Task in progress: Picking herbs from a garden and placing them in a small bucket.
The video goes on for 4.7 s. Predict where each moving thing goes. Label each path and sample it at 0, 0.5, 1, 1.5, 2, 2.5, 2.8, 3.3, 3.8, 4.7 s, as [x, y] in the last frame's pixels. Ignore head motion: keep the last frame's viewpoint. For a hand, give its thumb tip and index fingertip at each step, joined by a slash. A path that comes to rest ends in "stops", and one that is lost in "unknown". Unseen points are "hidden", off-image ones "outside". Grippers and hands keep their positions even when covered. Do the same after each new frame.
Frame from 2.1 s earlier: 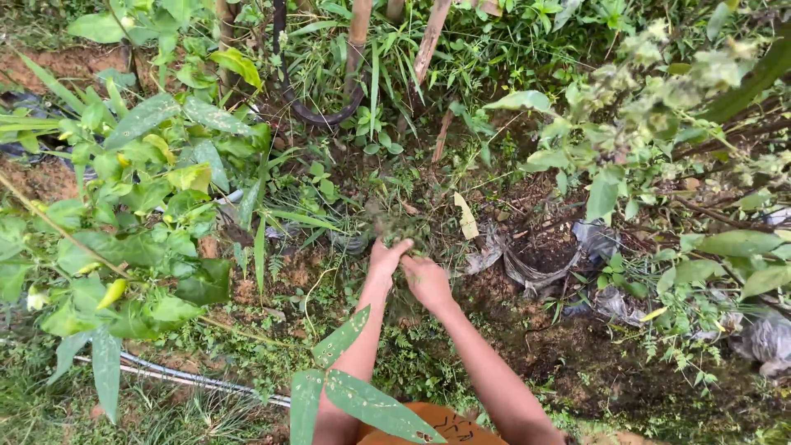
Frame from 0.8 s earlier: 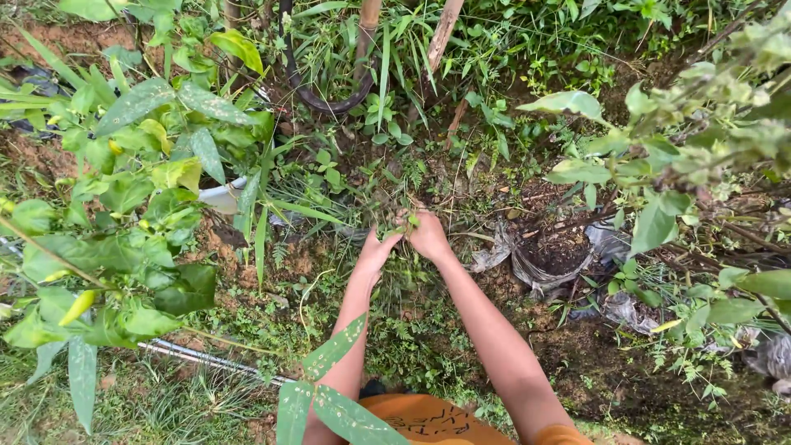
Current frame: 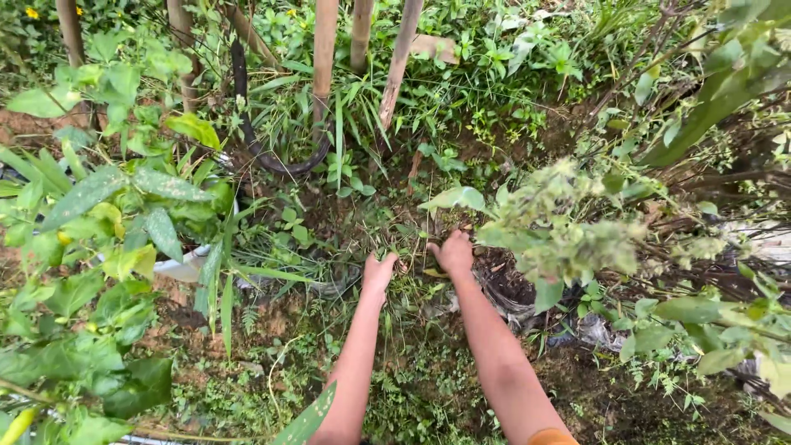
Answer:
bunch of green herbs and weeds: [384, 244] [381, 237] [381, 247] [369, 266] [348, 290] [340, 290] [339, 287] [330, 288] [330, 288] [328, 280]
left hand: [395, 256]/[390, 249] [398, 253]/[391, 245] [393, 259]/[389, 254] [375, 270]/[363, 270] [357, 292]/[342, 297] [338, 295]/[333, 294] [344, 295]/[322, 297] [337, 295]/[318, 293] [337, 296]/[316, 292] [341, 291]/[328, 287]
right hand: [429, 242]/[453, 234] [461, 226]/[464, 230] [436, 249]/[440, 253] [399, 280]/[400, 281] [374, 300]/[367, 293] [387, 261]/[398, 253] [404, 252]/[406, 251] [386, 258]/[391, 256] [396, 246]/[398, 241] [413, 228]/[420, 227]

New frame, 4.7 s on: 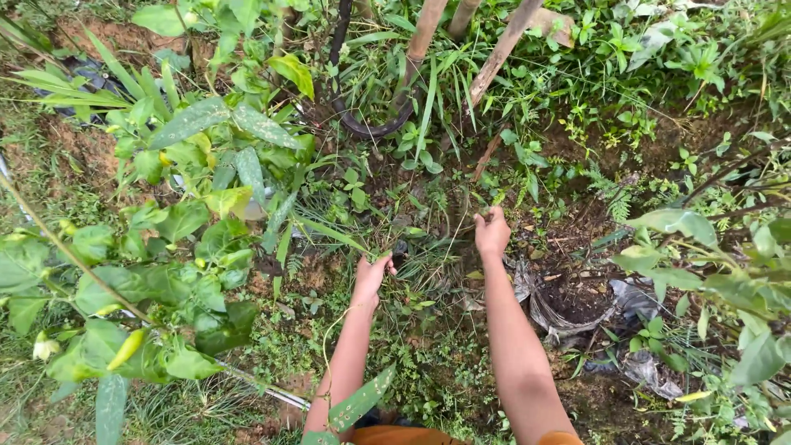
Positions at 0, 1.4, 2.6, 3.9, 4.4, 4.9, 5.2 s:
bunch of green herbs and weeds: [379, 242] [410, 263] [411, 261] [397, 267] stops
left hand: [390, 255]/[377, 248] [417, 279]/[398, 265] [420, 275]/[414, 267] [412, 274]/[387, 269] [410, 276]/[382, 271] [409, 277]/[378, 273] [407, 278]/[392, 270]
right hand: [476, 211]/[484, 212] [472, 276]/[478, 274] [466, 260]/[468, 245] [447, 268]/[441, 263] [445, 257]/[461, 259] [460, 255]/[460, 263] [463, 262]/[463, 268]

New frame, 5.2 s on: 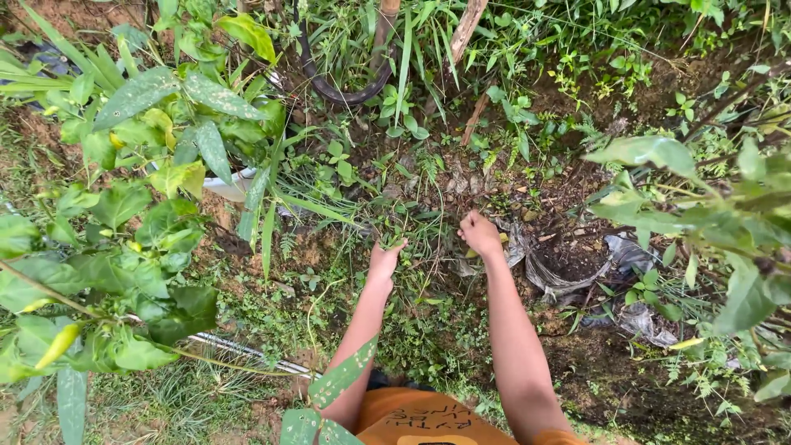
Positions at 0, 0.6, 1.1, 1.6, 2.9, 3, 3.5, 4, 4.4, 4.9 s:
bunch of green herbs and weeds: [393, 231] [400, 233] [403, 230] [385, 234] [382, 233] [383, 232] [385, 235] [391, 242] [385, 249] [365, 261]
left hand: [409, 239]/[394, 234] [419, 238]/[410, 235] [421, 240]/[404, 227] [396, 237]/[382, 235] [393, 235]/[373, 236] [394, 236]/[376, 235] [398, 238]/[371, 241] [406, 245]/[374, 247] [398, 256]/[386, 251] [378, 264]/[354, 260]
right hand: [463, 219]/[464, 225] [459, 230]/[459, 237] [420, 241]/[425, 241] [446, 229]/[438, 229] [444, 236]/[456, 234] [437, 234]/[455, 240] [453, 228]/[455, 223] [469, 211]/[468, 223] [399, 253]/[404, 247] [385, 270]/[389, 263]

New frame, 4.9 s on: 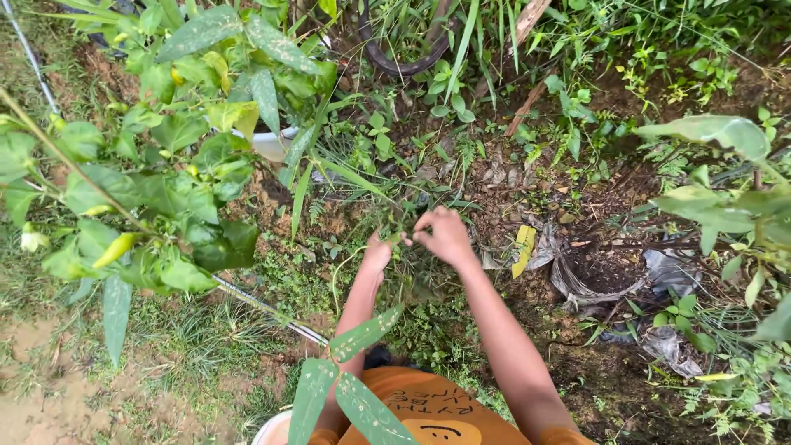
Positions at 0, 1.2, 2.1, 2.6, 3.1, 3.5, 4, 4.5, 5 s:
bunch of green herbs and weeds: [394, 227] [387, 208] [390, 206] [392, 205] [390, 226] [391, 259] [382, 344] [334, 432] outside
left hand: [407, 233]/[382, 226] [399, 208]/[376, 206] [402, 208]/[392, 201] [405, 207]/[387, 201] [403, 227]/[388, 220] [399, 268]/[377, 267] [387, 356]/[374, 343] outside/[313, 444] outside
right hand: [414, 239]/[419, 233] [442, 179]/[444, 177] [442, 186]/[446, 187] [447, 185]/[451, 189] [466, 191]/[466, 196] [414, 295]/[414, 297] [410, 395]/[398, 373] outside outside

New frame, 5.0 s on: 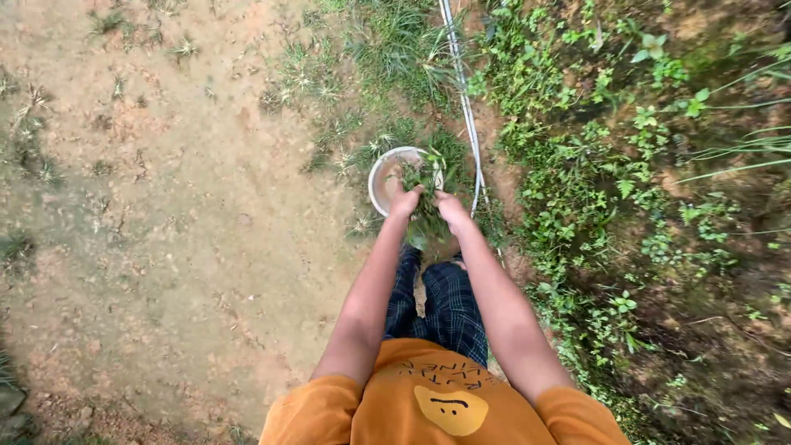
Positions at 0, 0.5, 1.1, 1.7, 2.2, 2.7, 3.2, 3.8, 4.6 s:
left hand: [424, 183]/[410, 173] [424, 198]/[421, 195] [540, 227]/[544, 234] [630, 235]/[637, 236] [673, 239]/[676, 237] [767, 257]/[777, 250] outside outside [776, 224]/[764, 213]
right hand: [439, 202]/[433, 187] [430, 221]/[428, 215] [555, 258]/[551, 243] [715, 294]/[711, 270] [778, 286]/[773, 278] outside/[789, 266] outside outside outside

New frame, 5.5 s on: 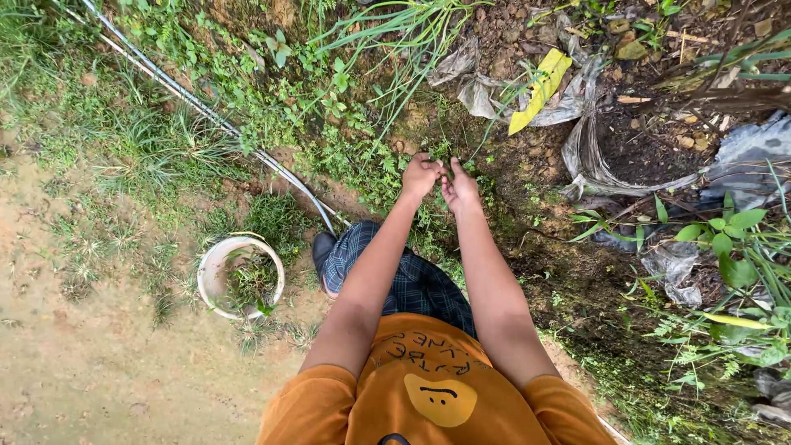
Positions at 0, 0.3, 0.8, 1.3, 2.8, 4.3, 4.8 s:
left hand: [441, 162]/[435, 155] [438, 167]/[439, 165] [439, 170]/[439, 166] [435, 174]/[437, 170] [448, 201]/[449, 202] [437, 189]/[435, 189] [444, 188]/[437, 184]
right hand: [455, 161]/[447, 166] [452, 156]/[447, 167] [463, 177]/[455, 175] [476, 158]/[466, 160] [464, 189]/[459, 199] [450, 187]/[447, 194] [455, 189]/[457, 194]

